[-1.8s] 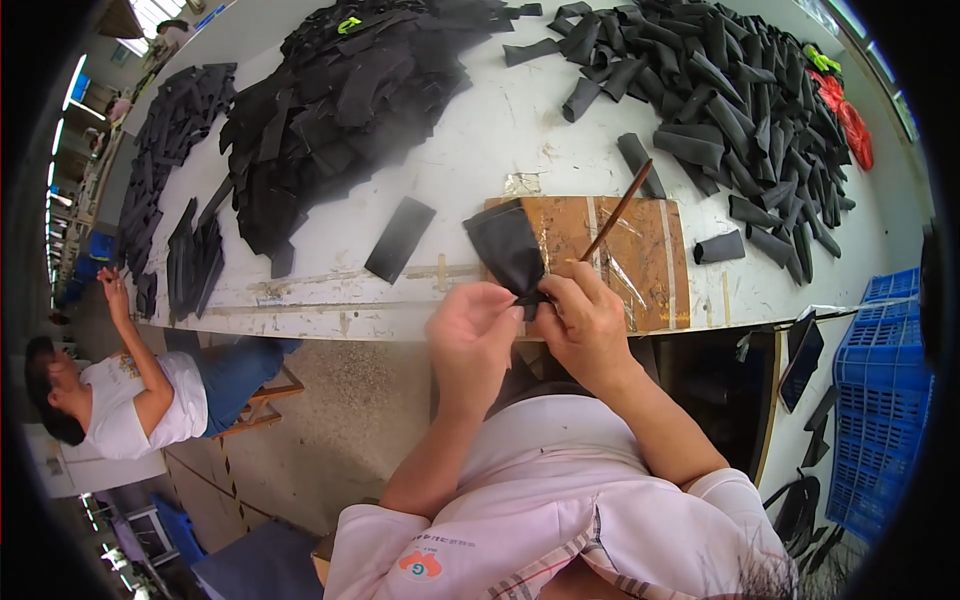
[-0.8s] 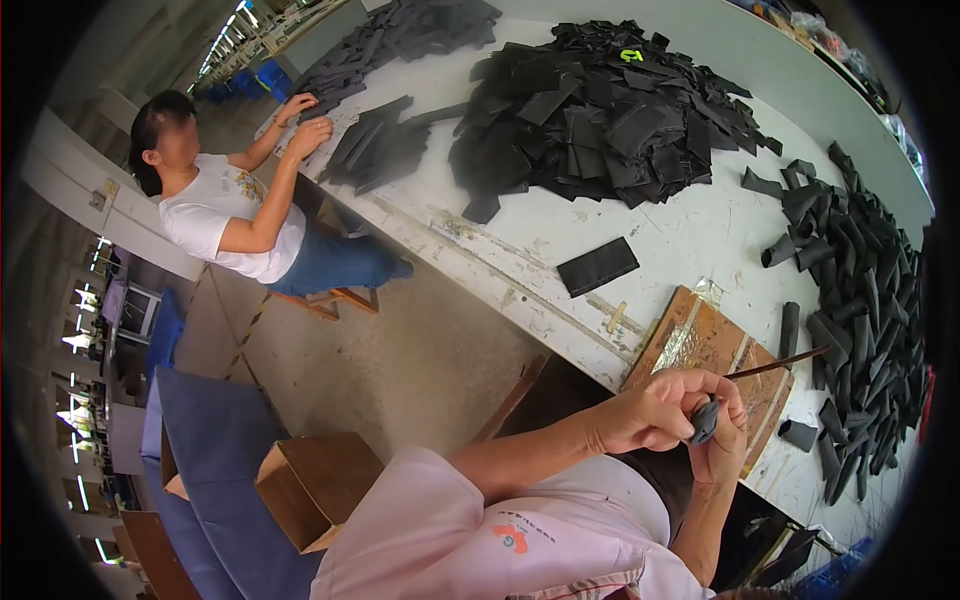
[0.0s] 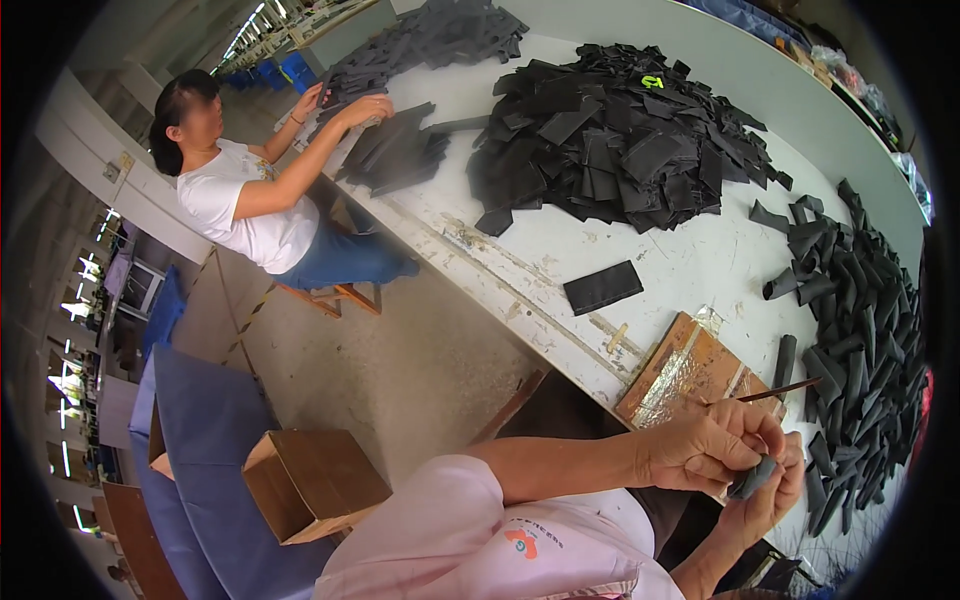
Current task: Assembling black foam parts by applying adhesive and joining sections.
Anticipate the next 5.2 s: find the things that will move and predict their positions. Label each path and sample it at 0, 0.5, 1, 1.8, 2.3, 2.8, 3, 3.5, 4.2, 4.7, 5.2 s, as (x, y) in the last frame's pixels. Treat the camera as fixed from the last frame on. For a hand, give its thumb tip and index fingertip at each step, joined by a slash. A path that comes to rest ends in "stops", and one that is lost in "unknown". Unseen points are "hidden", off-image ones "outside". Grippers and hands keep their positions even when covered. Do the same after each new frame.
black foam sleeve: (753, 477) (806, 374) (789, 390) (789, 396) (801, 368) (790, 391) (813, 406) (798, 386) (767, 375) (754, 368) (770, 394)
left hand: (758, 459)/(769, 448) (799, 349)/(801, 340) (774, 371)/(778, 364) (769, 374)/(773, 369) (773, 348)/(780, 339) (773, 372)/(776, 364) (795, 392)/(801, 375) (771, 371)/(782, 365) (769, 378)/(777, 367) (793, 386)/(791, 379) (792, 393)/(784, 390)
right hand: (774, 465)/(764, 463) (822, 371)/(810, 373) (788, 392)/(785, 374) (779, 398)/(780, 377) (795, 376)/(791, 368) (786, 387)/(778, 370) (796, 385)/(786, 358) (783, 393)/(786, 374) (758, 403)/(782, 380) (747, 400)/(760, 400) (741, 405)/(747, 402)

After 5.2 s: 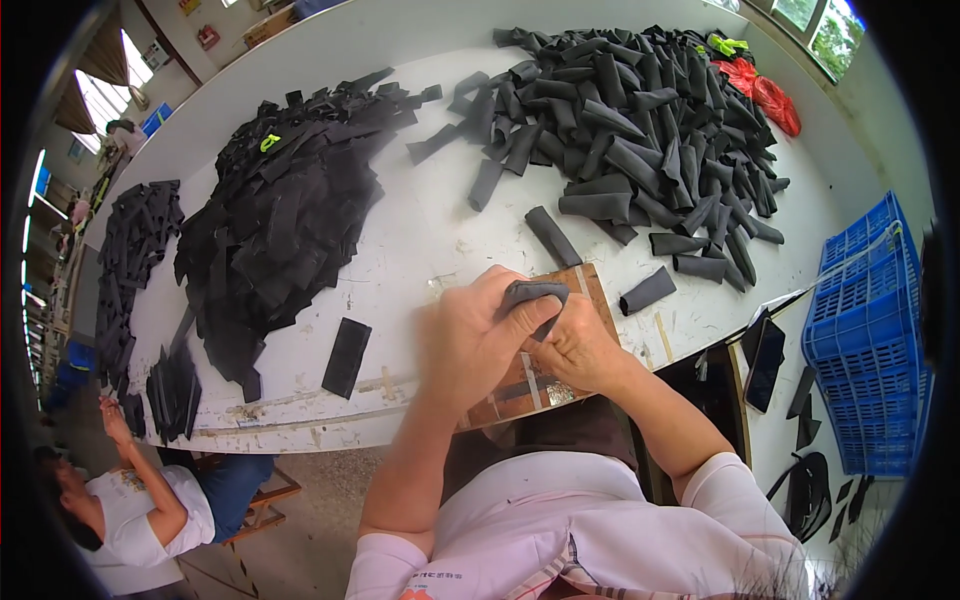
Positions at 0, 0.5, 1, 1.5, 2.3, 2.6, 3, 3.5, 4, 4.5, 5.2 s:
black foam sleeve: (534, 301) (500, 310) (503, 283) (578, 152) stops
left hand: (536, 296)/(529, 298) (457, 301)/(473, 285) (430, 309)/(440, 302) (339, 365)/(322, 354) (343, 367)/(325, 356) (341, 367)/(324, 356) (342, 364)/(324, 353) (343, 363)/(328, 353) (342, 361)/(332, 356) stops
right hand: (509, 346)/(518, 333) (508, 337)/(529, 330) (503, 338)/(519, 323) (540, 253)/(559, 264) stops

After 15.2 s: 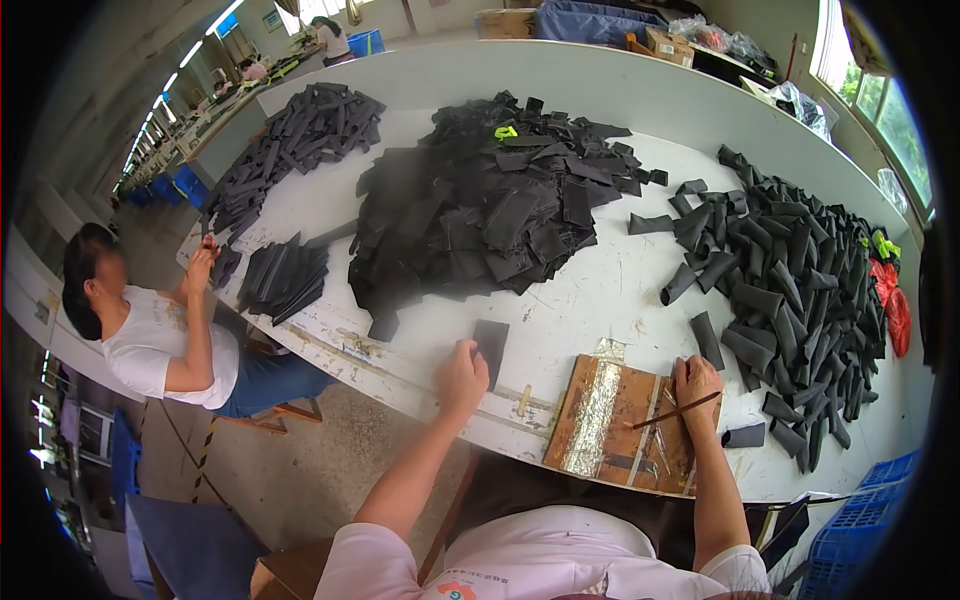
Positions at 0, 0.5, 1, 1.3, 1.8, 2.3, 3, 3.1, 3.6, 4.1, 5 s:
black foam sleeve: (488, 354) (489, 354) (491, 347) (491, 349) (490, 347) (490, 345) (556, 456) (576, 499) (631, 488) (617, 492) (605, 509)

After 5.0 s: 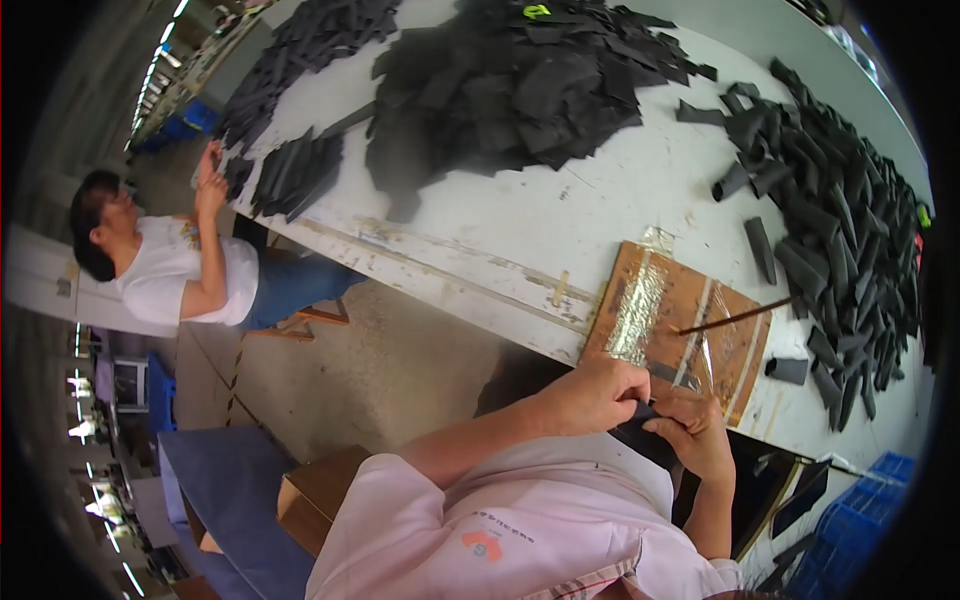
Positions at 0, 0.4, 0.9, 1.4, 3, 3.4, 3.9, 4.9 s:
black foam sleeve: (642, 424) (653, 366) (691, 358) (687, 347) (745, 279) (724, 299) (717, 280) (725, 290)
left hand: (632, 405)/(639, 401) (630, 363)/(629, 359) (675, 379)/(675, 374) (671, 385)/(679, 365) (729, 242)/(766, 238) (723, 291)/(731, 260) (717, 282)/(730, 272) (728, 262)/(738, 263)
right hand: (647, 430)/(654, 419) (717, 369)/(721, 370) (685, 384)/(693, 373) (686, 380)/(686, 385) (782, 275)/(762, 297) (736, 291)/(716, 311) (695, 344)/(725, 311) (698, 324)/(713, 328)

